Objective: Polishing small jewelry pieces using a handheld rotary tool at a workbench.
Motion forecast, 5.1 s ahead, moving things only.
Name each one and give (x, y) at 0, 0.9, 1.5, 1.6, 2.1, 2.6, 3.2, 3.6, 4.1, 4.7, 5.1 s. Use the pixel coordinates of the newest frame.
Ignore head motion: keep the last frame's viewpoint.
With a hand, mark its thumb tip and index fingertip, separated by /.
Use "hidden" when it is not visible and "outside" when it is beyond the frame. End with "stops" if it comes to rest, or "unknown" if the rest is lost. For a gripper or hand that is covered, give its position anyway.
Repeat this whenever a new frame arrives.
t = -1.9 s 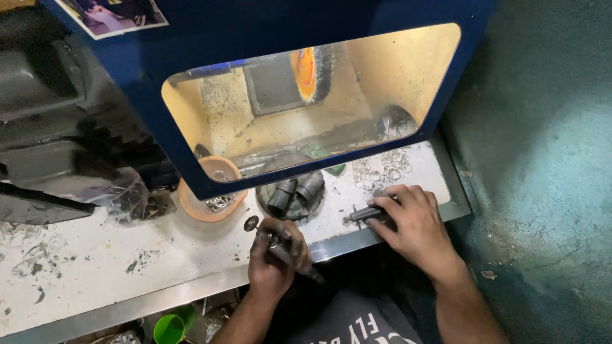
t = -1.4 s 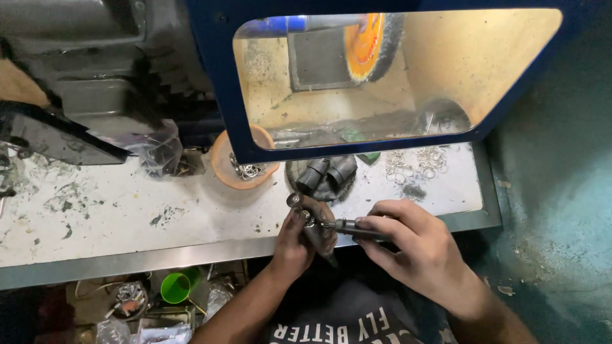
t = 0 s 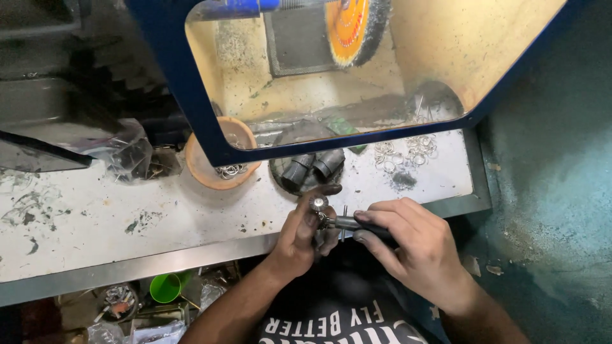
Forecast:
gray rotary tool handpiece: (320, 227) (344, 229) (353, 229) (354, 229) (350, 226) (351, 224) (350, 228) (323, 234) (317, 235) (307, 249) (324, 224)
black-handled chuck key: (358, 224) (379, 237) (381, 237) (376, 239) (376, 237) (377, 227) (372, 239) (466, 151) (450, 149) stops
left hand: (311, 219)/(338, 192) (343, 229)/(353, 196) (351, 230)/(366, 207) (351, 231)/(368, 213) (349, 224)/(364, 217) (351, 222)/(355, 225) (344, 226)/(359, 216) (321, 213)/(337, 205) (310, 225)/(329, 219) (295, 225)/(320, 217) (311, 223)/(327, 213)
right hand: (359, 235)/(363, 215) (365, 245)/(375, 227) (375, 240)/(383, 227) (375, 241)/(385, 219) (366, 248)/(372, 229) (371, 232)/(366, 225) (381, 227)/(373, 224) (463, 156)/(465, 130) (473, 148)/(483, 138) (343, 236)/(339, 220) (335, 232)/(341, 204)

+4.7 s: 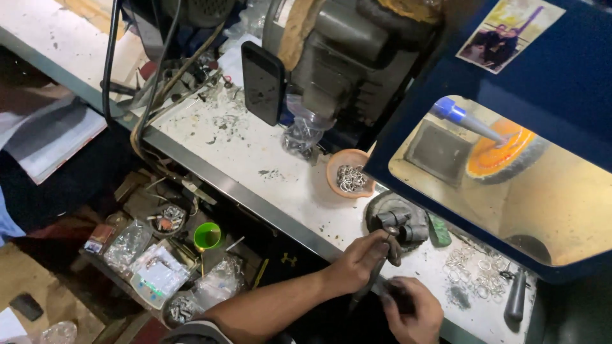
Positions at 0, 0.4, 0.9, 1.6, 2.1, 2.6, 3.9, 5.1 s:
gray rotary tool handpiece: (376, 268) (382, 274) (445, 312) (442, 315) (437, 316) (438, 313) (424, 311) (532, 300)
left hand: (386, 243)/(397, 256) (392, 253)/(404, 258) (395, 285)/(420, 279) (402, 242)/(432, 246) (380, 255)/(414, 251) (389, 250)/(406, 220) (389, 333)/(409, 301) (397, 265)/(402, 245)
right hand: (389, 294)/(392, 281) (375, 294)/(394, 276) (431, 319)/(456, 303) (424, 306)/(432, 298) (422, 310)/(430, 300) (423, 306)/(430, 301) (399, 310)/(413, 289) (522, 298)/(533, 281)

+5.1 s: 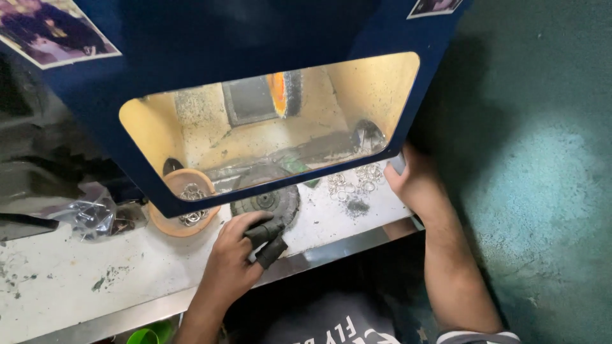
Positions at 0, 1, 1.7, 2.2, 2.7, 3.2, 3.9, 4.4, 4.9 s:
gray rotary tool handpiece: (397, 162) (397, 170) (383, 180) (303, 165) (369, 179) (367, 184) (366, 179) (374, 174) (363, 172)
right hand: (390, 168)/(389, 145) (382, 180)/(385, 154) (371, 192)/(382, 164) (311, 182)/(308, 159) (352, 189)/(366, 165) (358, 194)/(369, 171) (358, 189)/(367, 163) (362, 183)/(374, 161) (356, 179)/(362, 157)

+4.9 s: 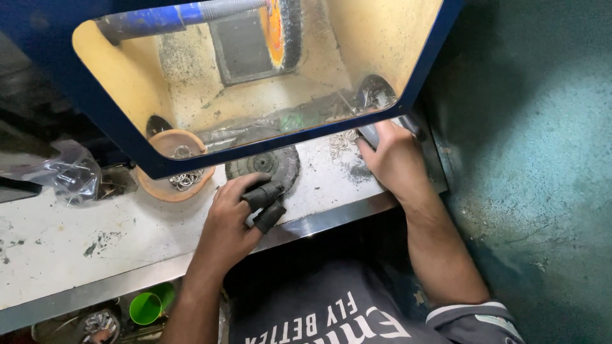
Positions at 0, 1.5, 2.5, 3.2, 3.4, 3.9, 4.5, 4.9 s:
gray rotary tool handpiece: (369, 135) (386, 133) (296, 157) (310, 155) (309, 154) (329, 154) (335, 146) (332, 163)
left hand: (280, 208)/(274, 196) (280, 212)/(271, 197) (285, 203)/(266, 191) (283, 193)/(268, 186) (281, 192)/(268, 185) (287, 193)/(270, 186) (279, 193)/(272, 186) (280, 195)/(271, 186)
right hand: (361, 142)/(368, 118) (369, 141)/(382, 130) (283, 182)/(298, 154) (293, 181)/(309, 149) (293, 181)/(309, 145) (321, 160)/(330, 140) (330, 154)/(338, 133) (328, 171)/(333, 154)

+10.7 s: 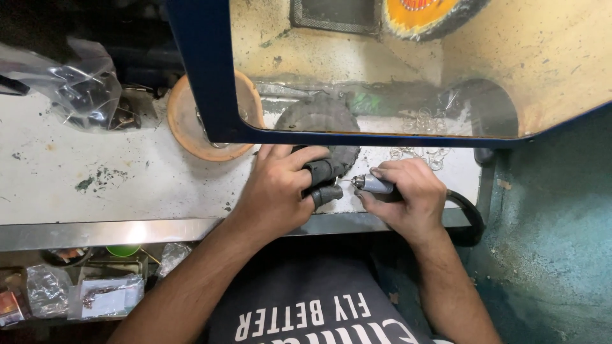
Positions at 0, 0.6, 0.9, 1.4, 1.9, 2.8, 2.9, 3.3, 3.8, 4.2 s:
gray rotary tool handpiece: (378, 184) (378, 184) (379, 184) (378, 185) (378, 185) (377, 186) (377, 186) (411, 188) (415, 180) (417, 180)
left hand: (316, 188)/(318, 182) (309, 188)/(316, 185) (308, 187)/(317, 185) (309, 186)/(319, 182) (308, 186)/(320, 181) (306, 187)/(321, 183) (307, 187)/(322, 183) (313, 188)/(319, 185) (315, 182)/(314, 171) (323, 185)/(322, 171)
right hand: (356, 187)/(376, 174) (355, 188)/(376, 174) (358, 188)/(377, 175) (358, 187)/(375, 174) (356, 188)/(375, 174) (355, 190)/(374, 174) (355, 190)/(374, 175) (389, 184)/(411, 176) (397, 174)/(423, 171) (397, 174)/(423, 171)

